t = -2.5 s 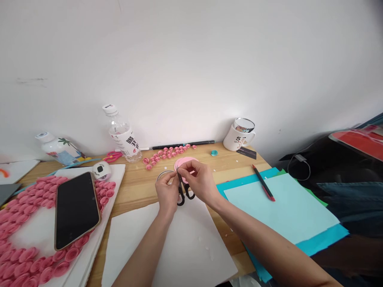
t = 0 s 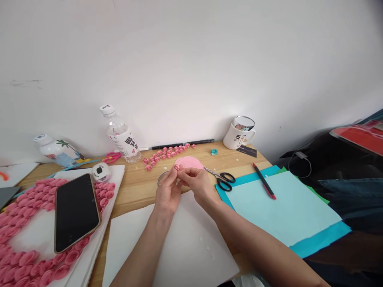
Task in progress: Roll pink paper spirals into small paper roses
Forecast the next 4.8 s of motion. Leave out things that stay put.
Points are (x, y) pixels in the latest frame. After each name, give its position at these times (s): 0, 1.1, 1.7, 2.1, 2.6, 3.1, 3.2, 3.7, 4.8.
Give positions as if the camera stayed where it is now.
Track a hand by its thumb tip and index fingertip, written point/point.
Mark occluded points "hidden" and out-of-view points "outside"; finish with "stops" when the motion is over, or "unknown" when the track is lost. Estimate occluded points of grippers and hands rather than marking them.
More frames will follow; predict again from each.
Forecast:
small pink paper rose: (177, 168) (169, 167) (175, 168) (176, 168) (178, 167) (180, 168) (180, 168) (182, 170) (183, 171)
left hand: (176, 168)/(176, 169) (169, 167)/(171, 167) (173, 167)/(175, 167) (174, 167)/(175, 166) (177, 168)/(177, 165) (180, 170)/(177, 166) (180, 170)/(177, 166) (183, 172)/(181, 169) (186, 172)/(185, 170)

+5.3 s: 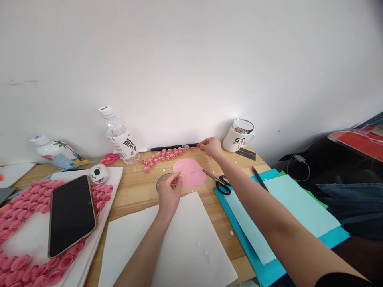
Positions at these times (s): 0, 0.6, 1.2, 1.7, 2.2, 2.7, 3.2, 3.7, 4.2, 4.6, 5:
pink paper spiral: (190, 171) (190, 171) (190, 173) (187, 173) (195, 164) (190, 183) (202, 196) stops
thin tape roll: (166, 183) (166, 183) (162, 184) stops
left hand: (184, 179)/(183, 173) (175, 180)/(179, 175) (169, 181)/(167, 171) (177, 178)/(176, 172) (172, 169)/(177, 174) (182, 173)/(184, 173) (185, 174)/(183, 179) (190, 177)/(186, 181) stops
right hand: (198, 148)/(199, 147) (204, 160)/(203, 158) (199, 172)/(201, 170) (192, 170)/(197, 169) (205, 158)/(205, 153) (197, 170)/(196, 165) (192, 179)/(188, 183) (194, 181)/(191, 179) stops

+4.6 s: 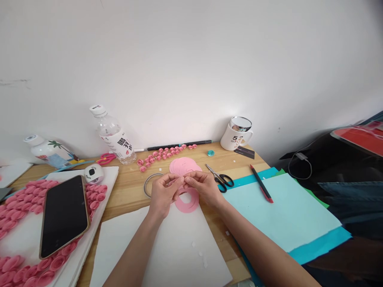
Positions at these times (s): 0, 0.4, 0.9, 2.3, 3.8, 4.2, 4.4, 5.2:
right hand: (186, 179)/(184, 180) (186, 180)/(184, 181) (186, 180)/(185, 181) (187, 181)/(187, 175) (187, 182)/(190, 174) (187, 183)/(187, 172) (187, 180)/(186, 171) (186, 186)/(188, 176)

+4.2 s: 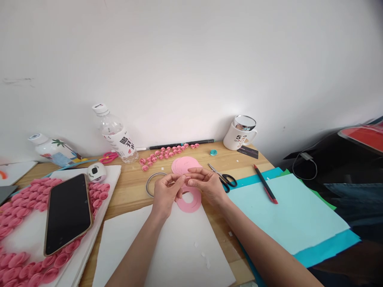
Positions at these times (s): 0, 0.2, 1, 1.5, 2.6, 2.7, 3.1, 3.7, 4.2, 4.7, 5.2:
pink paper spiral: (189, 199) (188, 198) (189, 199) (189, 199) (192, 212) (192, 211) (192, 210) (189, 207) stops
left hand: (186, 177)/(184, 183) (185, 177)/(183, 182) (188, 179)/(187, 185) (191, 182)/(190, 194) (198, 192)/(190, 203) (194, 185)/(189, 198) (189, 180)/(190, 188) (188, 179)/(184, 195) (188, 180)/(188, 187) (187, 179)/(187, 187) (187, 180)/(183, 194)
right hand: (189, 183)/(189, 172) (190, 180)/(189, 171) (189, 186)/(191, 176) (190, 192)/(191, 180) (188, 205)/(187, 182) (189, 193)/(188, 182) (190, 182)/(187, 179) (192, 180)/(192, 171) (190, 183)/(194, 177) (191, 181)/(190, 179) (193, 179)/(194, 175)

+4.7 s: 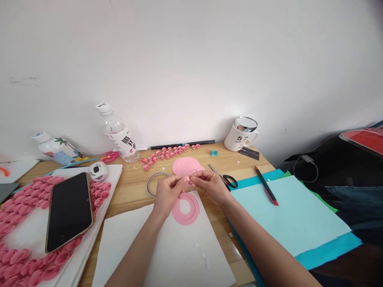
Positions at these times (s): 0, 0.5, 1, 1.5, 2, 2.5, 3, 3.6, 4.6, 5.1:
right hand: (193, 180)/(191, 179) (194, 178)/(195, 175) (196, 176)/(195, 173) (196, 177)/(197, 175) (196, 176)/(195, 172) (196, 176)/(198, 177) (197, 176)/(197, 173) stops

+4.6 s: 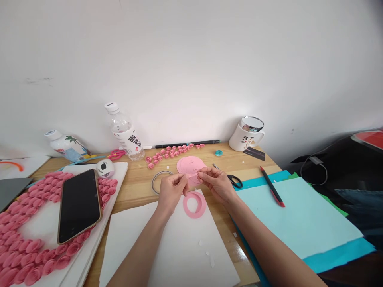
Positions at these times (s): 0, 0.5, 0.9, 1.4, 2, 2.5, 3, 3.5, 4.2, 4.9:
pink paper spiral: (194, 203) (194, 202) (195, 201) (194, 188) (190, 201) (192, 200) (190, 197) stops
black card: (254, 153) (254, 153) (254, 153) (254, 153) (254, 153) (255, 154) (267, 154) (256, 150) (247, 157) (246, 156)
left hand: (190, 176)/(188, 190) (189, 176)/(188, 189) (190, 176)/(189, 190) (191, 176)/(190, 190) (196, 182)/(192, 183) (189, 178)/(189, 185) stops
right hand: (201, 175)/(202, 173) (201, 174)/(200, 172) (201, 174)/(202, 175) (201, 174)/(201, 172) (194, 182)/(190, 179) (258, 154)/(259, 153) (273, 155)/(279, 157) (248, 151)/(253, 147) (246, 157)/(256, 152) (250, 160)/(248, 157)

